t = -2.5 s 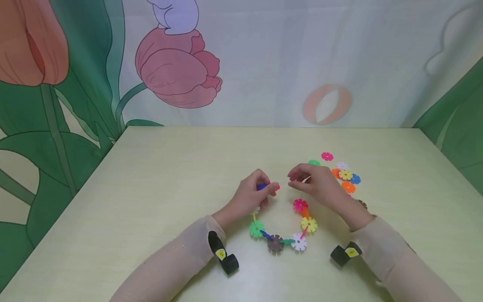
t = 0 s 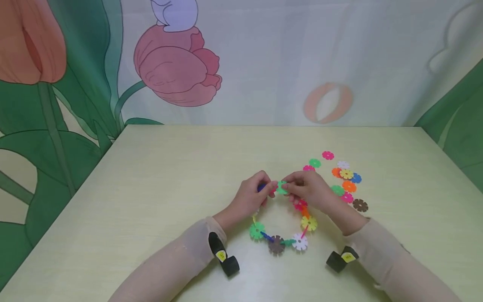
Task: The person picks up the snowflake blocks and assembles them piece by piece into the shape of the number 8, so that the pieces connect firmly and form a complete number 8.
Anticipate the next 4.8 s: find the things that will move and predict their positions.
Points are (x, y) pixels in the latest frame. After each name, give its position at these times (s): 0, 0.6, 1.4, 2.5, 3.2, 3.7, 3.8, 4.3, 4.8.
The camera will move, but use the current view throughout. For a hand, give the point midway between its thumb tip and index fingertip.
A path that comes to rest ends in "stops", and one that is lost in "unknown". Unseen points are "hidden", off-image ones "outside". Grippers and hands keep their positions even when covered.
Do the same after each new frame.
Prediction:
lime yellow snowflake block: (326, 195) (326, 195) (326, 195) (326, 195) (324, 195) (322, 192) (321, 190) (295, 183) (286, 188)
right hand: (279, 185) (280, 182) (301, 170) (317, 182) (316, 193) (316, 188) (315, 185) (296, 182) (286, 187)

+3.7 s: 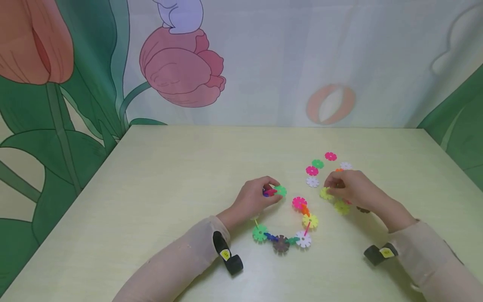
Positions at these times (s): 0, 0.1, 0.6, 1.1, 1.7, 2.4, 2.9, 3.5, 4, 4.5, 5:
multicolored snowflake block assembly: (282, 221) (282, 220) (283, 220) (282, 218) (283, 218) (285, 216) (284, 214) (282, 212) stops
green snowflake block: (281, 192) (281, 192) (281, 189) (279, 186) (279, 186) (277, 186) (274, 185) (269, 183) (269, 184) stops
lime yellow snowflake block: (325, 193) (325, 191) (299, 183) (289, 188) (287, 188) (285, 187) (284, 185) stops
left hand: (278, 189) (278, 189) (279, 186) (277, 184) (277, 184) (276, 184) (276, 180) (271, 180) (272, 182) (275, 184) (275, 186)
right hand: (319, 189) (318, 186) (299, 182) (289, 187) (288, 190) (285, 188) (282, 185) (287, 192) (285, 187) stops

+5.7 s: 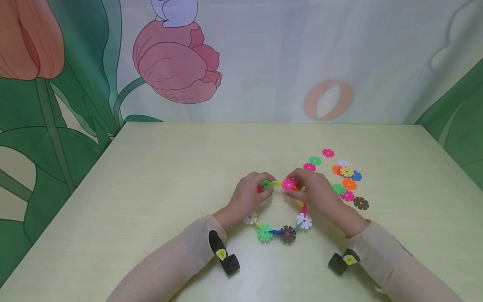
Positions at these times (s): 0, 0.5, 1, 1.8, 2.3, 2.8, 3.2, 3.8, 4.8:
left hand: (272, 183) (271, 183) (271, 183) (272, 182) (271, 181) (271, 181) (268, 178) (272, 183) (269, 173)

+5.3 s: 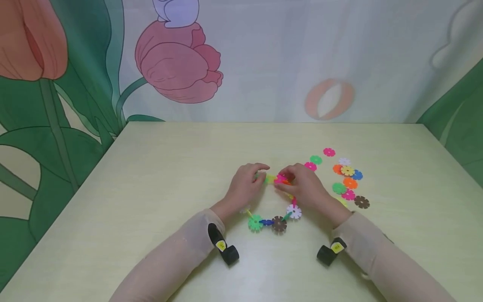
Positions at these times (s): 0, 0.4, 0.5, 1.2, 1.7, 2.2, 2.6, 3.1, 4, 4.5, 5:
multicolored snowflake block assembly: (269, 201) (270, 202) (270, 202) (268, 201) (266, 201) (264, 191) (261, 184) (261, 183) stops
green snowflake block: (260, 176) (264, 182) (263, 182) (260, 181) (258, 181) (257, 174) (254, 167) (254, 166) (250, 167) stops
lime yellow snowflake block: (270, 180) (272, 179) (272, 180) (270, 180) (268, 180) (265, 173) (262, 165) (262, 164) (258, 165) stops
left hand: (265, 169) (270, 179) (271, 184) (266, 217) (267, 217) (264, 206) (260, 197) stops
right hand: (274, 179) (279, 179) (279, 182) (275, 218) (273, 220) (270, 208) (268, 200) (268, 200) stops

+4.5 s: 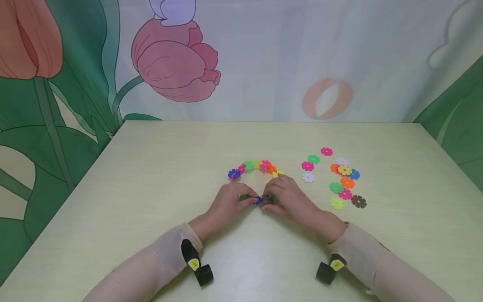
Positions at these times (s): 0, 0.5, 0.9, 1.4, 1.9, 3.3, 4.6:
green snowflake block: (248, 166) (247, 166) (245, 164) (243, 163) (242, 163) (249, 164) (258, 163)
white snowflake block: (308, 177) (308, 177) (308, 177) (307, 177) (307, 178) (294, 181) (286, 192)
left hand: (257, 196) (258, 194) (257, 192) (261, 190) (276, 183) (275, 190) (277, 193)
right hand: (262, 200) (261, 199) (260, 195) (277, 181) (300, 177) (290, 180) (281, 188)

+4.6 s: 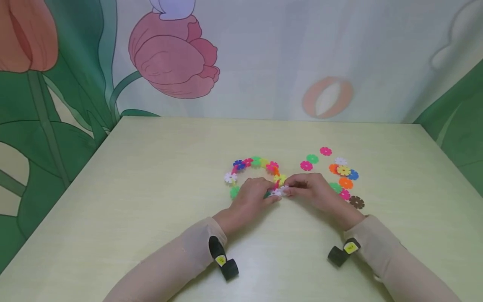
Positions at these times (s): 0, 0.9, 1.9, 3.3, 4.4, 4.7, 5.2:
pink snowflake block: (306, 166) hidden (303, 170) (288, 192) (281, 191) stops
right hand: (280, 188) (296, 171) (300, 169) (283, 185) (313, 170) (336, 169) (338, 164)

